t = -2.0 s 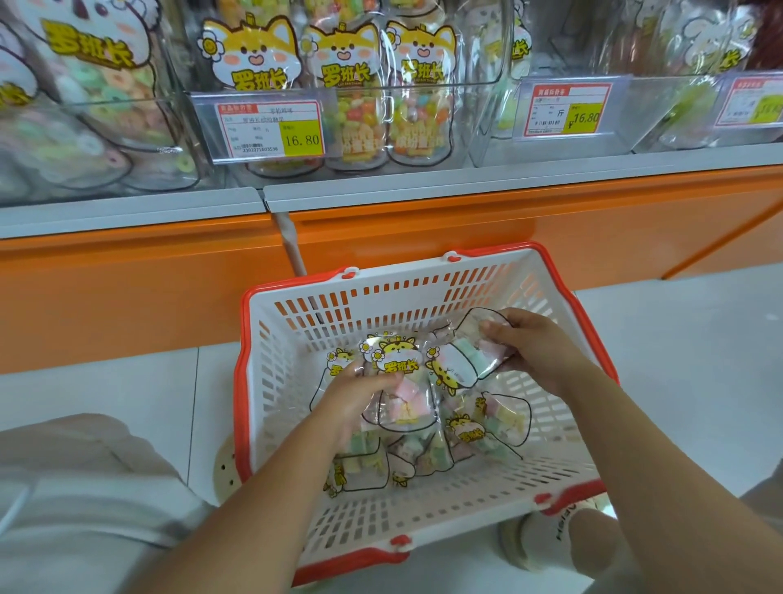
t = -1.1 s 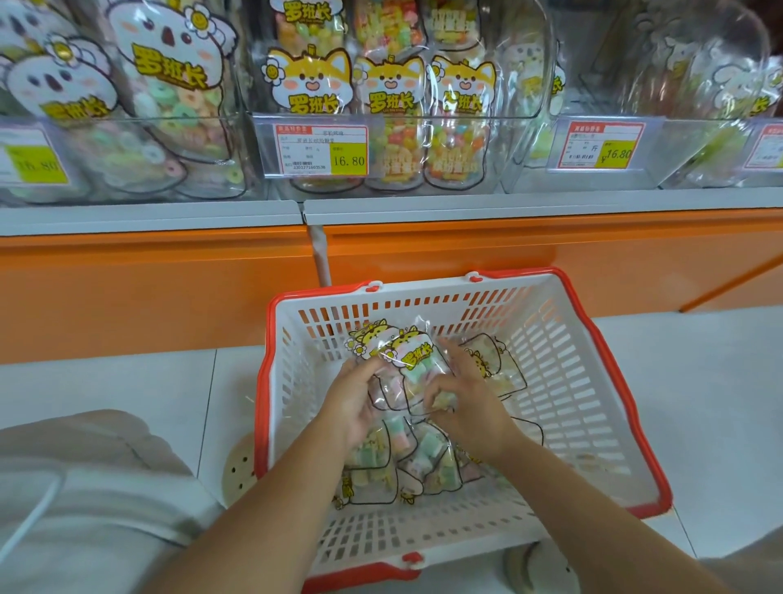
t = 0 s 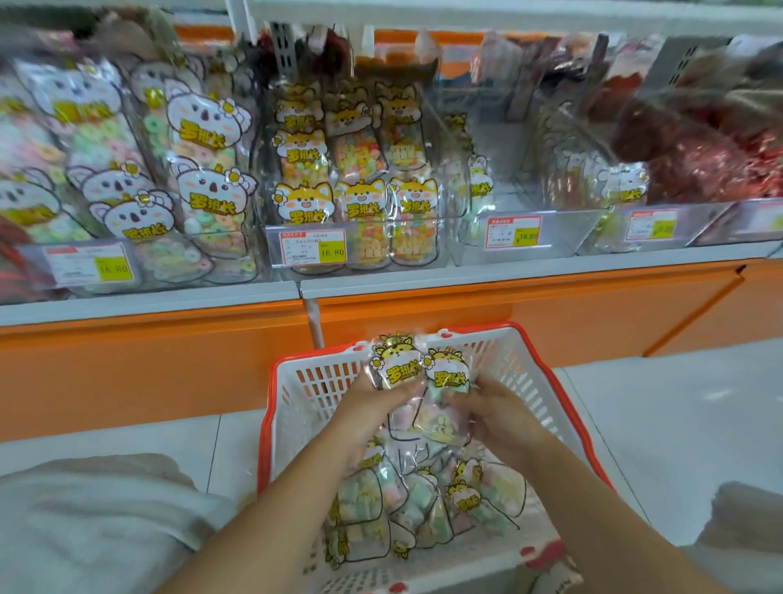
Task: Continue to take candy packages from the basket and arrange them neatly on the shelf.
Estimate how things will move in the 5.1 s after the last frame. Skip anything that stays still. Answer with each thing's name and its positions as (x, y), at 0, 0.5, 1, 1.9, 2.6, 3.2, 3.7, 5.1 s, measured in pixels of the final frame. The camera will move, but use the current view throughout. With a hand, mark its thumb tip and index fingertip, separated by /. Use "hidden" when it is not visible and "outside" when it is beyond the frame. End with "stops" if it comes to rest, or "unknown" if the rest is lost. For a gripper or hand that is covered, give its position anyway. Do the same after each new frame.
marshmallow candy packet: (399, 385) (439, 263) (462, 157) (483, 198) (484, 207) (487, 188) (487, 188) hidden
marshmallow candy packet: (444, 396) (500, 276) (501, 152) (492, 208) (495, 215) stops
left hand: (430, 370)/(377, 344) (472, 238)/(443, 217) (458, 90)/(440, 92) (475, 175)/(459, 125) (479, 174)/(459, 123) (468, 157)/(460, 116) (443, 396)/(441, 381) (388, 444)/(389, 447)
right hand: (443, 395)/(441, 385) (497, 264)/(472, 262) (503, 134)/(478, 132) (480, 202)/(488, 187) (489, 138)/(486, 169) (552, 126)/(538, 140) (508, 396)/(507, 409) (465, 439)/(476, 445)

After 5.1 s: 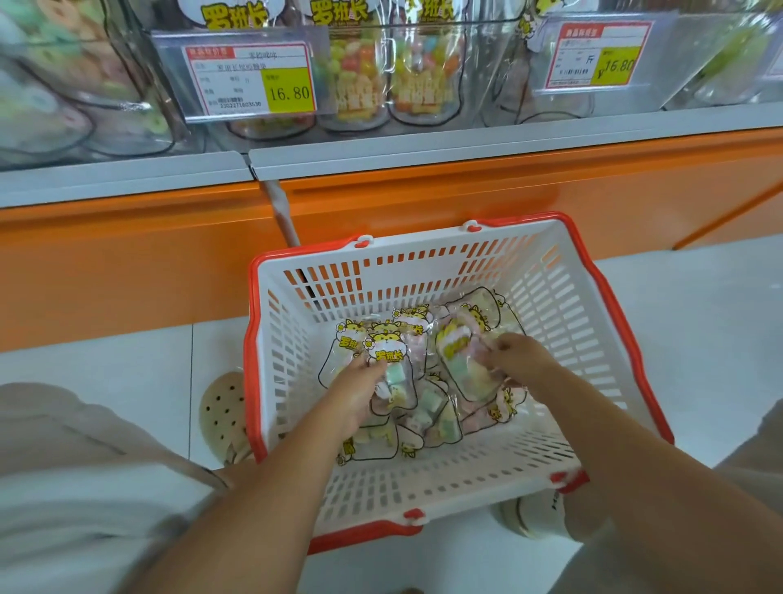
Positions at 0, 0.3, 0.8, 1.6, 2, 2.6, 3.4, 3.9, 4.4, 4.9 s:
marshmallow candy packet: (390, 369) (388, 368) (365, 361) (381, 360) (440, 371) (563, 256) outside outside outside outside
marshmallow candy packet: (466, 358) (422, 364) (386, 366) (404, 364) (450, 369) (564, 264) outside outside outside outside
marshmallow candy packet: hidden (472, 325) (460, 327) (497, 321) (493, 365) (540, 269) outside outside outside outside
left hand: (386, 360)/(387, 361) (405, 347)/(399, 354) (393, 351)/(377, 352) (409, 339)/(389, 334) (443, 293)/(426, 299) (554, 262)/(444, 144) outside outside outside outside
right hand: (474, 352)/(487, 358) (431, 368)/(443, 371) (474, 322)/(502, 327) (527, 277)/(528, 289) (499, 277)/(501, 303) (583, 166)/(558, 159) outside outside outside outside

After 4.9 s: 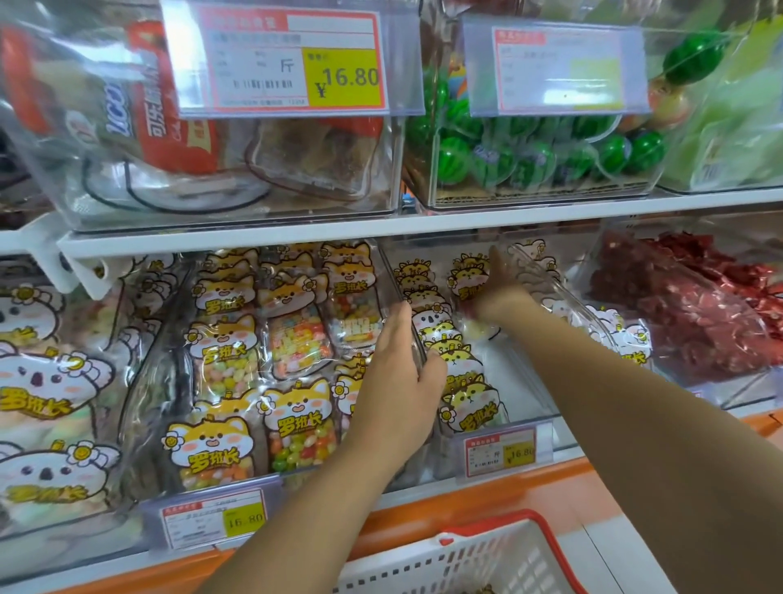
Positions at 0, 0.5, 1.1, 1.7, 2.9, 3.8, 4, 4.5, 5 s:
left hand: (435, 341)/(405, 287) (434, 342)/(407, 288) (434, 341)/(406, 288) (439, 340)/(405, 290) outside outside outside outside outside
right hand: (473, 302)/(493, 244) (478, 312)/(486, 244) (491, 326)/(481, 264) (513, 310)/(504, 289) outside outside outside outside outside

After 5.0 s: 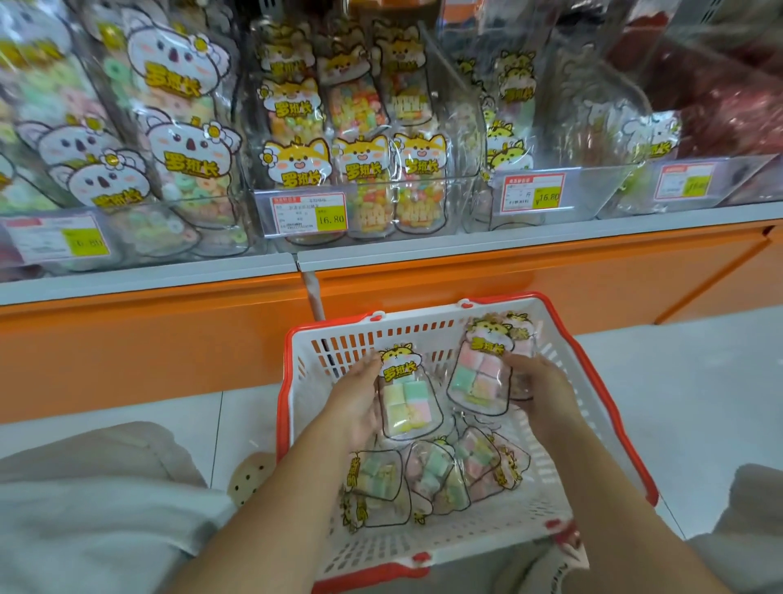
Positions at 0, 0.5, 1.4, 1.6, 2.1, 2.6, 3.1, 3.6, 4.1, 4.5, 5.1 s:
marshmallow candy packet: (407, 393) (437, 346) (427, 210) (449, 209) (601, 21) (543, 91) (532, 112) (531, 107) (531, 107) (531, 107) hidden
pair of marshmallow candy packets: (489, 365) (467, 346) (473, 246) (465, 237) (586, 64) (542, 115) (532, 141) (528, 144) (532, 132) stops
left hand: (380, 357)/(384, 351) (474, 338)/(433, 314) (489, 198)/(411, 172) (480, 167)/(393, 155) (542, 1)/outside (483, 85)/(459, 49) (482, 81)/(461, 45) (483, 83)/(462, 45) (483, 87)/(461, 52) (471, 164)/(495, 143) (397, 407)/(396, 396)
right hand: (506, 358)/(517, 358) (487, 301)/(484, 317) (473, 208)/(476, 185) (474, 187)/(481, 162) (592, 43)/(596, 34) (543, 94)/(552, 87) (547, 128)/(523, 87) (541, 158)/(561, 92) (547, 137)/(576, 81) (605, 204)/(604, 186) (494, 397)/(506, 385)

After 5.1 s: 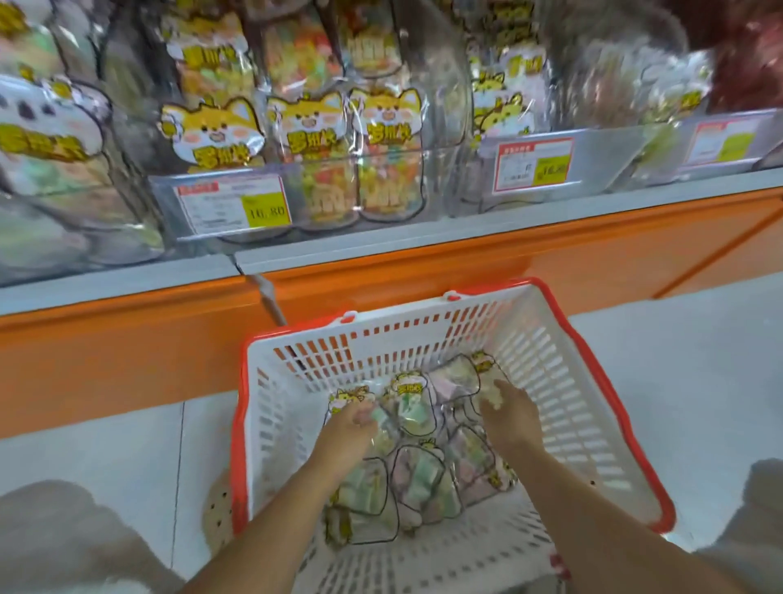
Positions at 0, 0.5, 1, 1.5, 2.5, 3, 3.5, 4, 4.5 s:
marshmallow candy packet: (455, 380) (440, 381) (386, 415) (399, 419) (372, 414) (372, 412) (368, 415) (386, 406) (418, 359)
marshmallow candy packet: (414, 404) (414, 404) hidden hidden (389, 404) (392, 410) (389, 414) (403, 398) (437, 344)
marshmallow candy packet: (492, 382) (492, 382) (492, 382) (492, 382) (492, 382) (487, 383) (471, 393) (436, 385) (465, 337)
left hand: (377, 418)/(376, 402) (379, 409)/(381, 404) (384, 417)/(389, 411) (389, 428)/(395, 403) (391, 397)/(383, 392) (391, 412)/(384, 397) (387, 414)/(383, 405) (411, 393)/(381, 378) (486, 376)/(394, 298)
right hand: (485, 397)/(498, 381) (454, 381)/(461, 388) (408, 436)/(393, 438) (424, 398)/(416, 415) (427, 409)/(403, 395) (480, 390)/(510, 374) (477, 405)/(491, 403) (436, 407)/(441, 407) (466, 372)/(473, 340)

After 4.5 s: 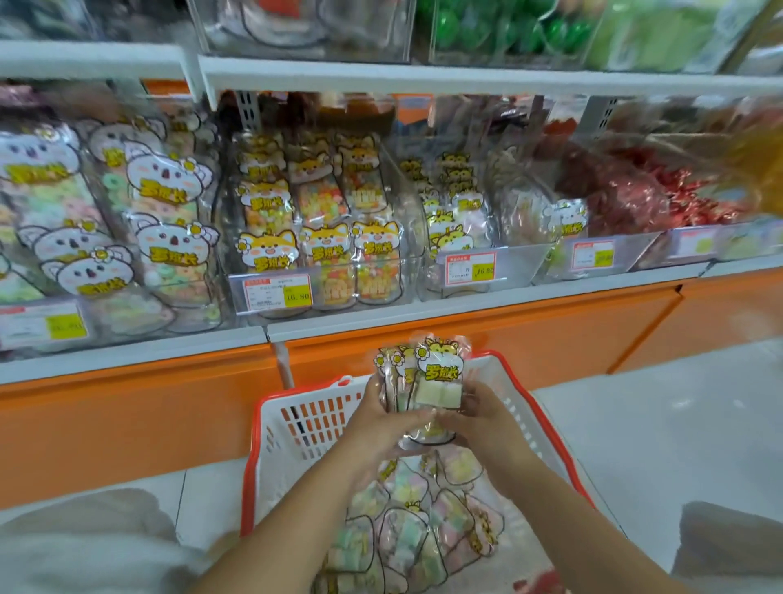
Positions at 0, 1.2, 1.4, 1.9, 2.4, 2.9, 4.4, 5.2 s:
marshmallow candy packet: (396, 392) (502, 202) (481, 216) (479, 215) (474, 219) (475, 218) hidden hidden
marshmallow candy packet: (414, 392) (512, 205) (495, 220) (489, 222) (483, 227) (484, 227) hidden hidden
marshmallow candy packet: (437, 389) (526, 209) (511, 225) (499, 231) (491, 237) (493, 238) hidden hidden
marshmallow candy packet: hidden hidden hidden (454, 389) (454, 389) (454, 389) (455, 447) (390, 466)
marshmallow candy packet: hidden hidden hidden hidden hidden hidden (438, 473) (441, 452)
left hand: (446, 408)/(382, 358) (456, 232)/(443, 215) (451, 235)/(445, 225) (450, 238)/(453, 218) (449, 236)/(454, 215) (448, 236)/(455, 216) (395, 481)/(393, 471) (389, 453)/(385, 454)
right hand: (434, 410)/(440, 386) (519, 210)/(510, 167) (501, 226)/(487, 186) (492, 238)/(477, 169) (492, 239)/(477, 197) (490, 254)/(479, 198) (444, 461)/(479, 463) (439, 449)/(443, 461)

